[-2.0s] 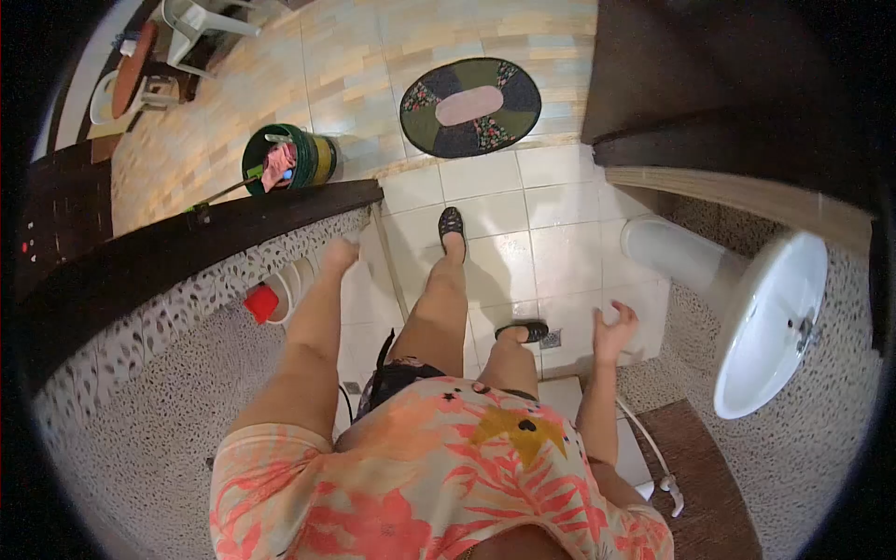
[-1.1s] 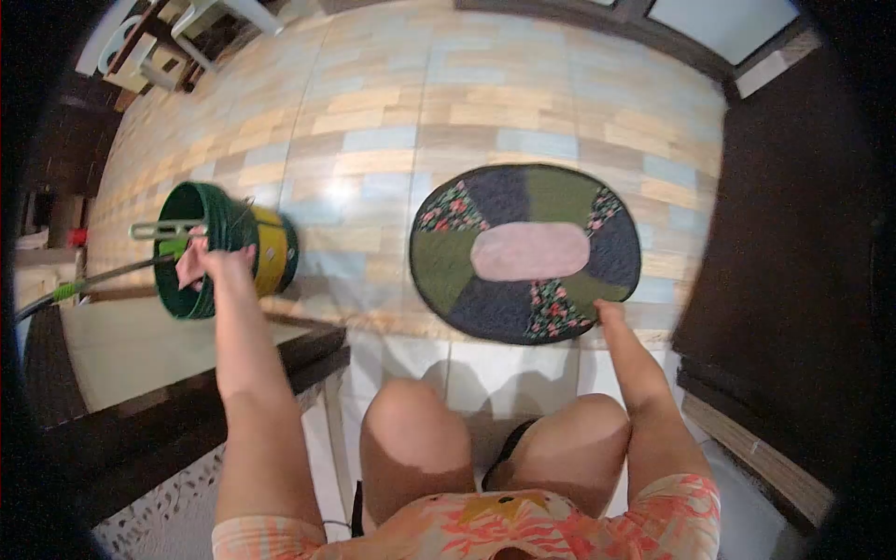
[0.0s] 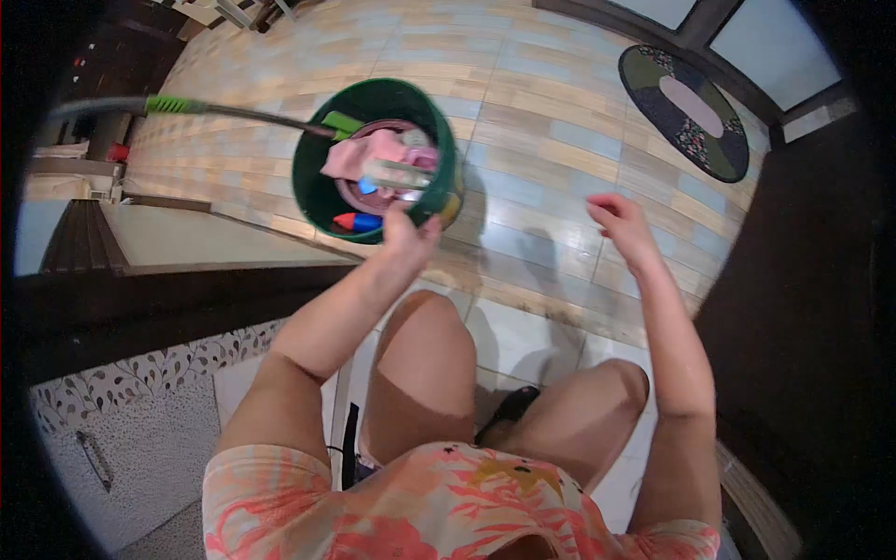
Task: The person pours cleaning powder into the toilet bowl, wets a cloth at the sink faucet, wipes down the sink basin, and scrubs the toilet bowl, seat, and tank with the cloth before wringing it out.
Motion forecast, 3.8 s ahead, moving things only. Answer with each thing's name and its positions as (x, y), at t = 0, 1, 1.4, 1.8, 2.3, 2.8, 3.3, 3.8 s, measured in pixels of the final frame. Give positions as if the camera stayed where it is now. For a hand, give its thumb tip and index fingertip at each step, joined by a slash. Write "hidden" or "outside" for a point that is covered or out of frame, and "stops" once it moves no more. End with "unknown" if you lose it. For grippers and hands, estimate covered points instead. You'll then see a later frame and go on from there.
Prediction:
green and yellow bucket: (377, 162) (525, 224) stops
metal mop pole with green grips: (196, 108) (344, 91) stops
pale green long-handled brush: (396, 174) (599, 320) (599, 320) (599, 320) (647, 268) (640, 232) (514, 144) (514, 144)
pink cloth: (364, 154) (519, 208) (516, 145) (516, 207) (518, 204) (464, 175) (482, 385) (583, 413)
small maroon pail with supplies: (386, 168) (514, 222) (514, 222) (515, 218) (517, 216) (473, 219) (528, 356) (589, 418)
left hand: (406, 201)/(418, 199) (475, 200)/(479, 185) (478, 201)/(476, 197) (497, 196)/(504, 171) (473, 215)/(480, 204) (398, 254)/(409, 238) (447, 333)/(464, 274) (568, 400)/(570, 384)
right hand: (594, 206)/(594, 198) (543, 244)/(528, 208) (551, 169)/(544, 155) (589, 207)/(586, 152) (617, 260)/(629, 247) (659, 238)/(641, 258) (608, 432)/(604, 381) (614, 439)/(619, 425)

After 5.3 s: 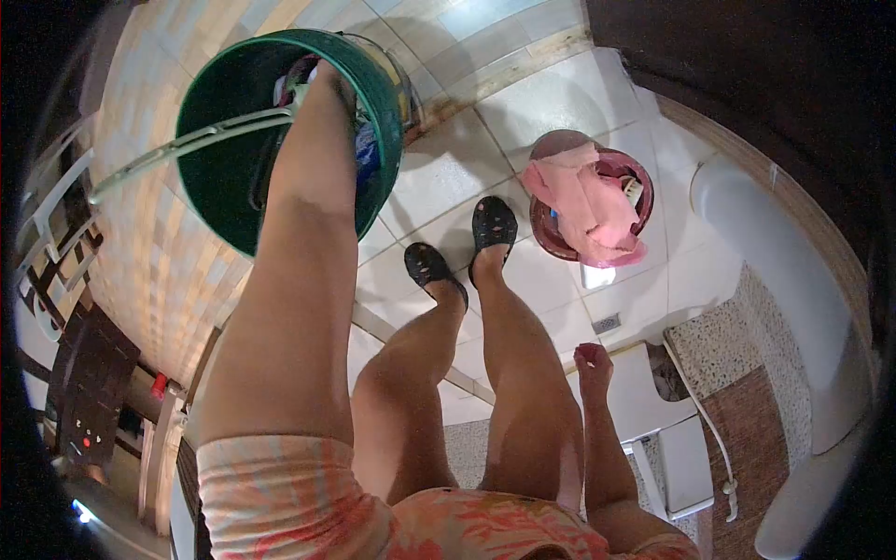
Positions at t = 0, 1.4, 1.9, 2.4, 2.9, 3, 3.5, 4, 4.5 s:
blue cleaning powder pouch: hidden (585, 508) (584, 514) (585, 503) (584, 504) (583, 504) (577, 509) (598, 535) (645, 544)
left hand: (342, 45)/(360, 42) (606, 555)/(605, 549) (596, 535)/(596, 526) (594, 523)/(594, 516) (598, 508)/(601, 504) (602, 508)/(604, 504) (585, 509)/(587, 506) (552, 500)/(554, 492) (508, 484)/(506, 474)
right hand: (577, 354)/(581, 349) (579, 536)/(590, 522) (579, 521)/(578, 519) (581, 509)/(580, 509) (580, 512)/(579, 511) (580, 512)/(579, 510) (568, 516)/(572, 513) (586, 543)/(591, 536) (637, 529)/(640, 526)

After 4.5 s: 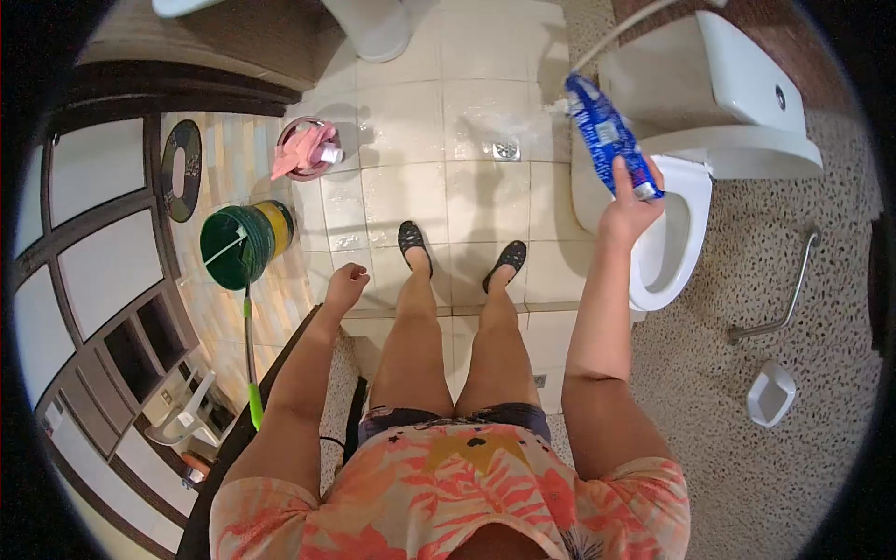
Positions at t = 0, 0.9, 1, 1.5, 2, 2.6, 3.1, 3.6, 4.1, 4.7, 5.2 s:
blue cleaning powder pouch: (610, 136) (534, 163) (510, 184) (436, 365) (502, 499) (459, 522) (457, 521) (449, 501) (444, 481) (341, 408) (201, 332)
left hand: (366, 276)/(362, 271) (415, 305)/(415, 305) (439, 321)/(439, 320) (495, 405)/(493, 402) (564, 413)/(565, 411) (570, 412)/(572, 408) (535, 442)/(534, 441) (484, 485)/(478, 495) (447, 501)/(444, 503) (344, 418)/(344, 418) (207, 339)/(208, 340)
right hand: (622, 161)/(636, 156) (570, 158)/(553, 125) (533, 178)/(522, 150) (446, 364)/(428, 351) (508, 488)/(503, 499) (462, 517)/(455, 521) (458, 515)/(452, 520) (451, 495)/(443, 495) (440, 464)/(433, 457) (397, 309)/(393, 292) (419, 203)/(421, 192)

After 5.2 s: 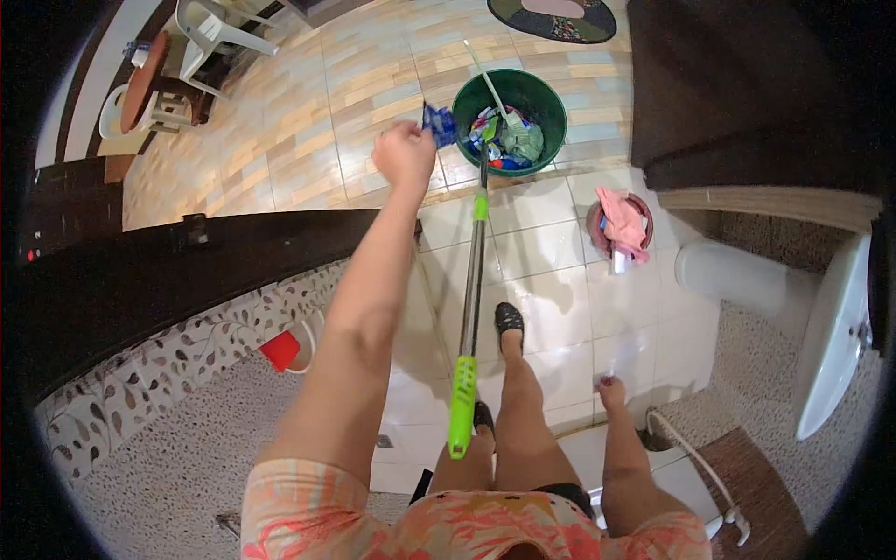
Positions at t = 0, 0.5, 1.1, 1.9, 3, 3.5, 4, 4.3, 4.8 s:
blue cleaning powder pouch: (440, 126) (462, 143) hidden hidden hidden hidden hidden hidden hidden
left hand: (422, 133)/(417, 132) (434, 208)/(427, 208) (172, 384)/(162, 373) (170, 490)/(167, 478) (194, 526)/(195, 526) unknown
right hand: (594, 385)/(600, 380) (572, 407)/(581, 400) (402, 361)/(421, 376) (186, 456)/(193, 442) (153, 532)/(139, 516) unknown

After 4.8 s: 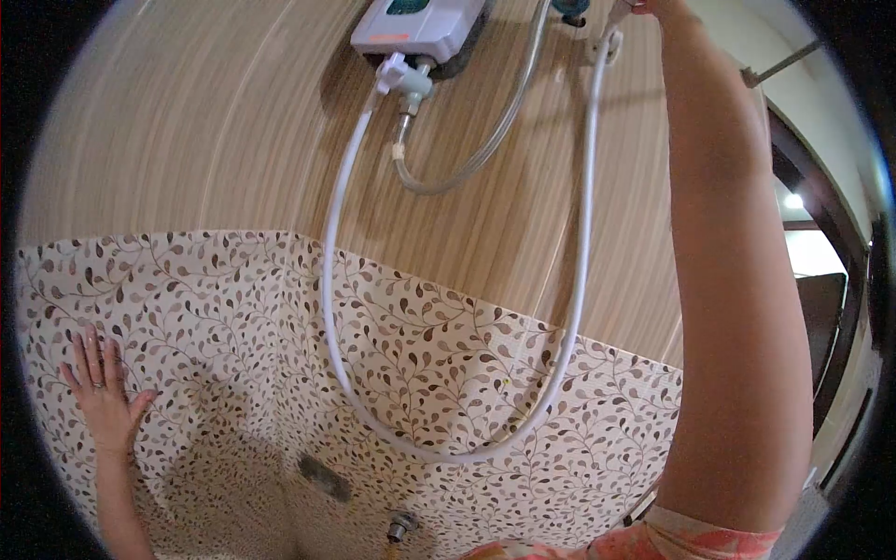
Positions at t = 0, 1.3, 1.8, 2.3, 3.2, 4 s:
left hand: (151, 391)/(108, 337) (225, 506)/(201, 465) outside outside outside outside

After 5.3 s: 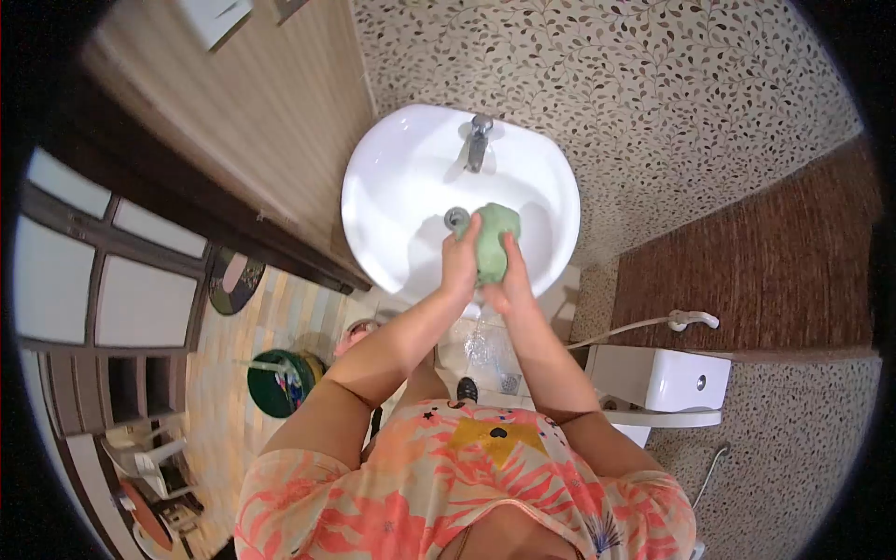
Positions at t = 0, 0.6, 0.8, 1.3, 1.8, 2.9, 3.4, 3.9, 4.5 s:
light green cloth: (493, 241) (466, 206) (456, 200) (474, 213) (477, 208) (438, 231) (461, 220) (418, 232) (449, 233)
left hand: (473, 213)/(489, 222) (497, 134)/(493, 122) (500, 124)/(487, 119) (465, 178)/(480, 188) (472, 182)/(480, 191) (448, 263)/(463, 257) (445, 193)/(439, 175) (411, 198)/(429, 202) (442, 196)/(452, 200)
right hand: (503, 233)/(488, 225) (483, 181)/(470, 182) (468, 185)/(462, 183) (489, 180)/(483, 191) (478, 202)/(496, 193) (470, 279)/(469, 271) (492, 211)/(506, 198) (417, 194)/(409, 215) (474, 195)/(452, 213)

